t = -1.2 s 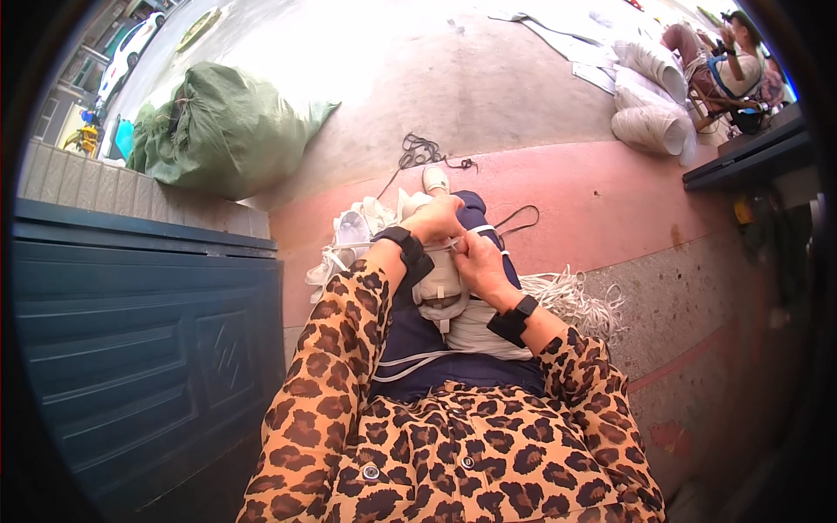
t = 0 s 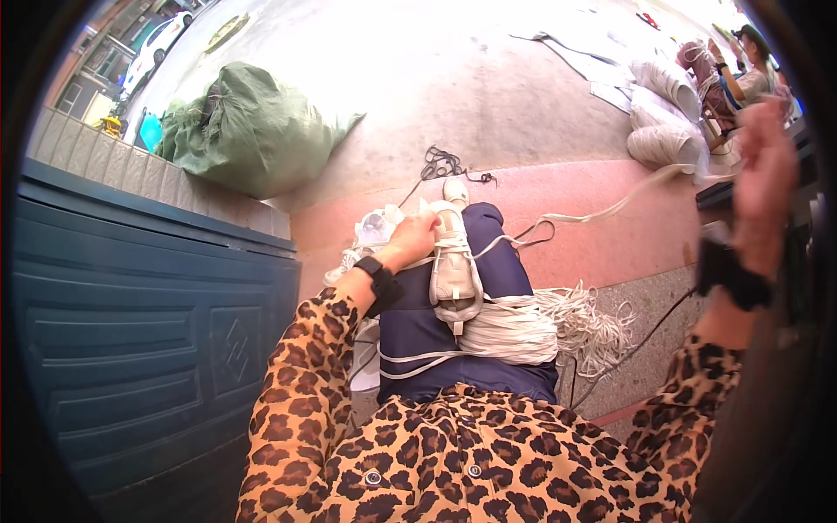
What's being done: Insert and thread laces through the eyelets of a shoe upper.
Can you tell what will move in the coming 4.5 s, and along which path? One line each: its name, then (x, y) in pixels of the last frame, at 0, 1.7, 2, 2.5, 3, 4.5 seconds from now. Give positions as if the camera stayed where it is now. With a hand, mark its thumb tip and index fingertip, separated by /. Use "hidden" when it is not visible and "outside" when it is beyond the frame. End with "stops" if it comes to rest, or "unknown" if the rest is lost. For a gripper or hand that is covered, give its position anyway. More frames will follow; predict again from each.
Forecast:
left hand: (425, 237)/(428, 226) (239, 176)/(237, 187) (234, 216)/(236, 226) (426, 265)/(430, 269) (420, 265)/(420, 267) (433, 276)/(427, 273)
right hand: (699, 103)/(685, 102) (779, 172)/(775, 162) (582, 225)/(577, 221) (479, 262)/(479, 262) (472, 259)/(472, 259) (470, 269)/(474, 261)

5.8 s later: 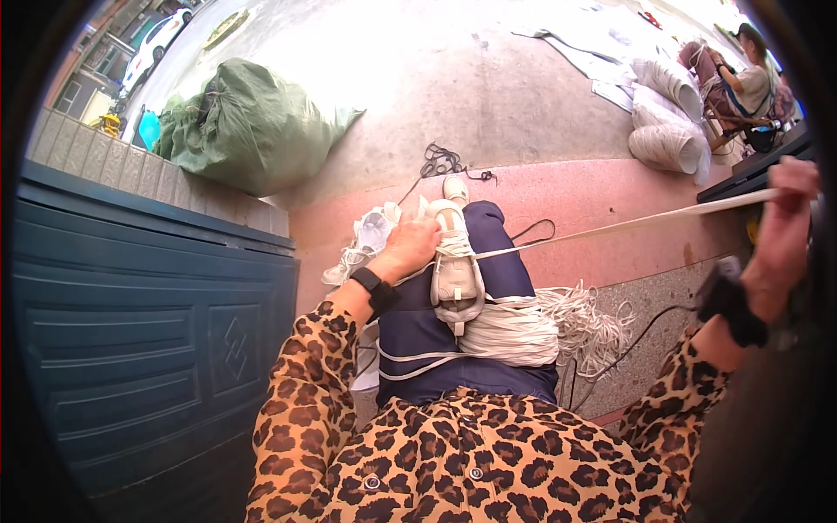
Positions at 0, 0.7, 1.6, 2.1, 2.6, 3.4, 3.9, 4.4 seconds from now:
left hand: (441, 235)/(438, 233) (442, 243)/(445, 240) (431, 258)/(424, 257) (442, 259)/(431, 262) (402, 257)/(397, 257) (430, 257)/(429, 257) (468, 255)/(465, 262) (153, 171)/(155, 175)

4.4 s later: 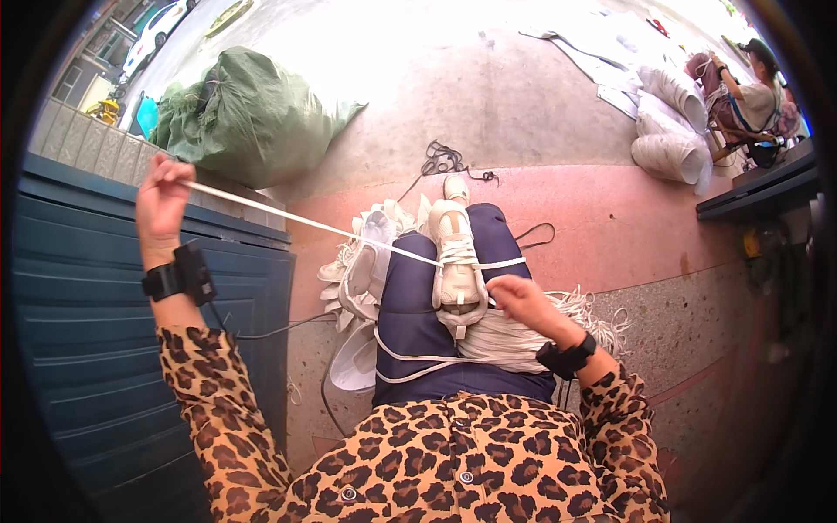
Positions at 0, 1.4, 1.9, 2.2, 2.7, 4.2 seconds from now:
left hand: (155, 155)/(156, 160) (452, 270)/(450, 269) (455, 263)/(456, 251) (458, 265)/(458, 251) (477, 270)/(470, 262) (456, 292)/(457, 282)
right hand: (492, 293)/(486, 290) (468, 308)/(470, 306) (473, 287)/(473, 275) (472, 270)/(471, 259) (494, 251)/(495, 252) (467, 278)/(460, 273)

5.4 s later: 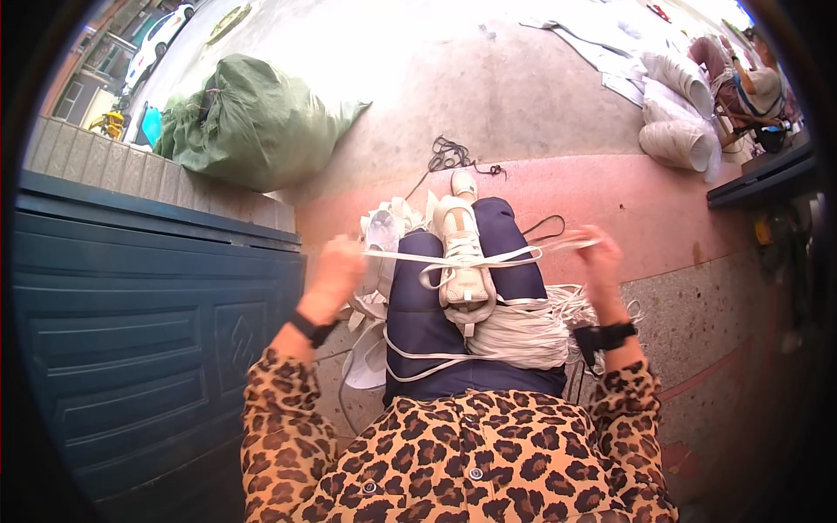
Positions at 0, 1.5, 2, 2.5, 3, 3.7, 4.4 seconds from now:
left hand: (349, 261)/(345, 262) (361, 287)/(363, 287) (341, 240)/(346, 214) (198, 185)/(211, 180) (414, 268)/(419, 271) (435, 268)/(432, 270) (433, 273)/(433, 271)
right hand: (587, 240)/(579, 237) (576, 244)/(571, 235) (712, 189)/(701, 170) (746, 213)/(741, 195) (547, 258)/(540, 250) (497, 272)/(499, 275) (489, 264)/(495, 265)

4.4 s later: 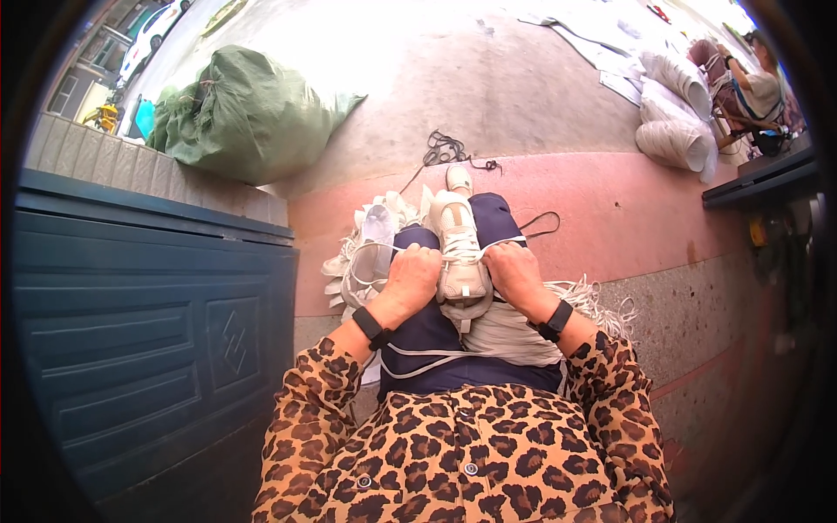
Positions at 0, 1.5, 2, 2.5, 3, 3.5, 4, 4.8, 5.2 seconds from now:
white flat shoelace: (460, 250) (480, 257) (468, 246) (516, 286) (461, 259) (458, 249) (446, 259) (452, 251) (462, 253)
left hand: (429, 269)/(429, 267) (492, 253)/(493, 237) (483, 206)/(478, 193) (493, 224)/(488, 215) (427, 246)/(435, 233) (431, 263)/(431, 257) (416, 251)/(415, 245) (368, 185)/(379, 194) (318, 214)/(318, 220)
right hand: (486, 261)/(491, 262) (487, 267)/(490, 264) (482, 268)/(480, 262) (695, 182)/(689, 152) (617, 180)/(605, 169) (452, 273)/(459, 271) (563, 174)/(578, 207) (717, 140)/(703, 139) (546, 238)/(541, 240)

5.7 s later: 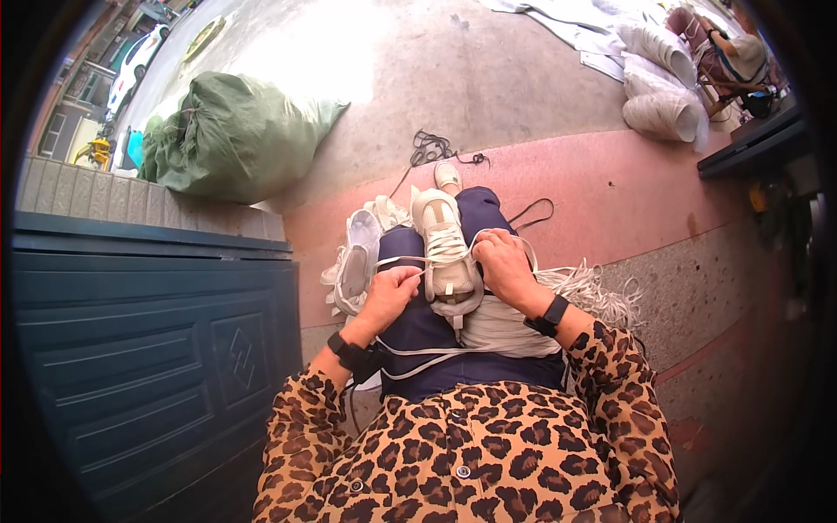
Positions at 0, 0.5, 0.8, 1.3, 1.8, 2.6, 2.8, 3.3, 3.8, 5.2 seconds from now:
white flat shoelace: (449, 250) (448, 250) (449, 249) (446, 248) (467, 251) (447, 274) (446, 256) stops
left hand: (417, 277)/(421, 276) (419, 272)/(417, 274) (424, 272)/(424, 272) (436, 279)/(428, 276) (475, 235)/(473, 211) (445, 237)/(450, 221) (420, 258)/(426, 242) (413, 278)/(413, 274) (416, 274)/(416, 266) (302, 212)/(308, 215)
right hand: (482, 260)/(478, 256) (473, 259)/(478, 254) (475, 258)/(484, 261) (474, 273)/(483, 266) (478, 272)/(472, 264) (683, 174)/(677, 151) (590, 177)/(584, 169) (442, 288)/(444, 286) (443, 283)/(447, 281) (553, 193)/(545, 201)

